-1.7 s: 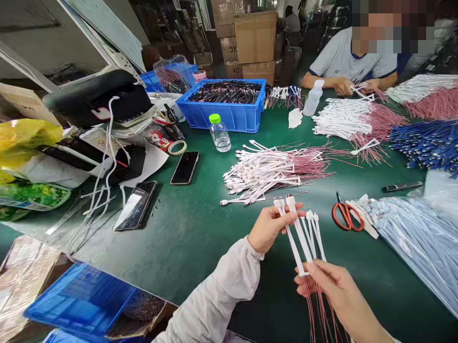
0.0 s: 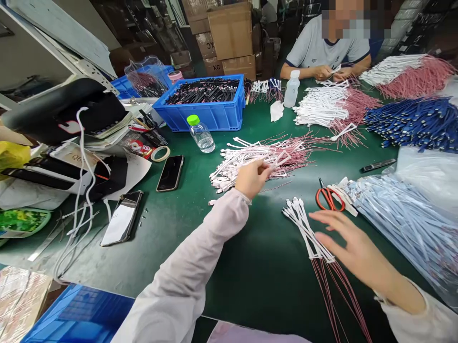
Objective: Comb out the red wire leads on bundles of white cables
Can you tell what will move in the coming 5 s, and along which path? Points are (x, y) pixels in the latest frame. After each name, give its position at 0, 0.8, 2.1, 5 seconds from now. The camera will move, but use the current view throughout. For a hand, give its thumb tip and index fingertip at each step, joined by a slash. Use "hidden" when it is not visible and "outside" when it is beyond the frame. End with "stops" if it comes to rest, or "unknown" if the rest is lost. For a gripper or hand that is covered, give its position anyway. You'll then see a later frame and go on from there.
bundle of white cables with red leads: (276, 164) (291, 233) (281, 224) (276, 215)
left hand: (272, 170)/(270, 172) (250, 162)/(249, 162) (277, 210)/(278, 220) (273, 212)/(276, 215)
right hand: (316, 234)/(309, 216) (290, 211)/(291, 223) (294, 207)/(289, 206) unknown

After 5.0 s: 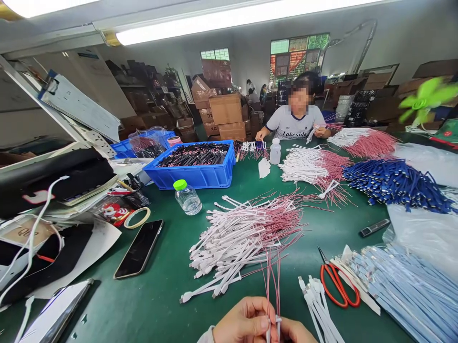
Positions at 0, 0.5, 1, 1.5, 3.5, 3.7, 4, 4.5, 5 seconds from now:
bundle of white cables with red leads: (273, 326) (274, 324) (273, 323) (274, 322) hidden (276, 327) (273, 335) (270, 342) (268, 341)
small white cable set with red leads: hidden hidden hidden hidden outside (381, 265) (289, 319) (283, 319) (281, 321)

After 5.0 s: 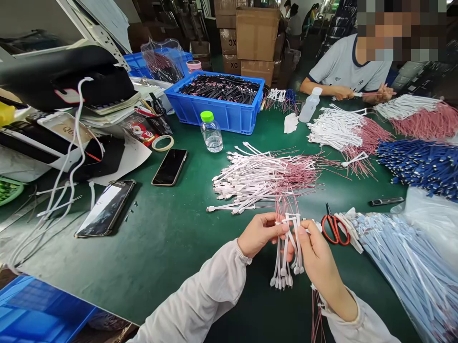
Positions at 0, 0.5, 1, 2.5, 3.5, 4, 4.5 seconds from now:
bundle of white cables with red leads: (282, 246) (282, 245) (280, 242) (273, 234) (271, 249) (274, 236) (272, 230)
small white cable set with red leads: (295, 238) (294, 236) (294, 242) (300, 214) (360, 126) (330, 118) (268, 122)
left hand: (293, 227)/(287, 229) (294, 227)/(284, 229) (287, 220)/(277, 223) (282, 214)/(274, 217) (283, 221)/(274, 218) (278, 216)/(274, 216) (278, 218)/(280, 217)
right hand: (297, 227)/(294, 237) (294, 231)/(295, 241) (290, 225)/(292, 230) (296, 203)/(306, 205) (352, 113)/(355, 120) (335, 99)/(333, 100) (286, 99)/(284, 101)

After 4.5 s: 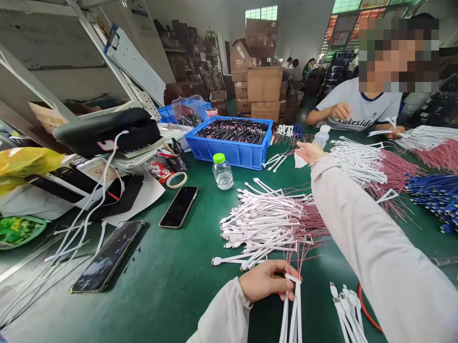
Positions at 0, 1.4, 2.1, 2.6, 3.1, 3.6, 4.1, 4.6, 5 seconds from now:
bundle of white cables with red leads: (292, 305) outside outside outside outside outside outside outside outside
left hand: (298, 287)/(300, 282) outside (302, 336)/outside (251, 289)/(273, 280) outside outside (320, 304)/(316, 282) (315, 301)/(317, 275) (307, 320)/(321, 279)
right hand: (294, 140)/(292, 141) outside outside outside outside outside outside outside outside

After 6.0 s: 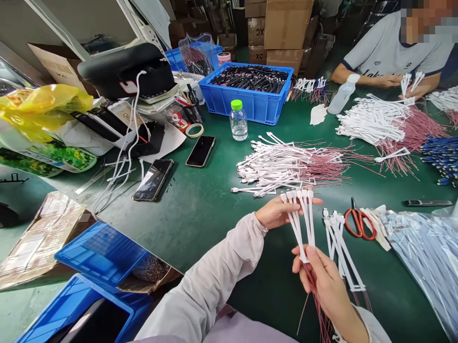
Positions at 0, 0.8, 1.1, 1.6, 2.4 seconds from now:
bundle of white cables with red leads: (305, 238) (303, 242) (316, 248) (301, 242) (302, 240)
left hand: (303, 209)/(314, 189) (308, 229)/(324, 201) (322, 243)/(335, 244) (311, 204)/(314, 199) (311, 210)/(314, 201)
right hand: (307, 247)/(294, 253) (305, 251)/(301, 267) (313, 250)/(310, 272) (308, 245)/(297, 259) (318, 243)/(305, 243)

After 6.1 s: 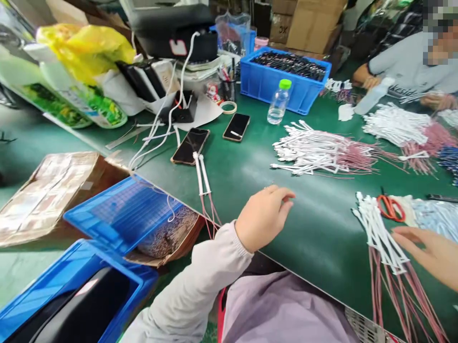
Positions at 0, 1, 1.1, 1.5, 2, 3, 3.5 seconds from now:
bundle of white cables with red leads: hidden (369, 123) (372, 141) (349, 204) (353, 206) (359, 211) (369, 214)
left hand: (293, 201)/(298, 197) (372, 124)/(363, 126) (380, 141)/(368, 145) (354, 192)/(343, 192) (360, 192)/(348, 196) (363, 195)/(353, 200) (382, 217)/(370, 220)
right hand: (386, 231)/(383, 230) (360, 204)/(346, 202) (370, 200)/(355, 195) (368, 200)/(363, 205) (370, 199)/(363, 204) (373, 195)/(369, 207) (385, 194)/(386, 203)

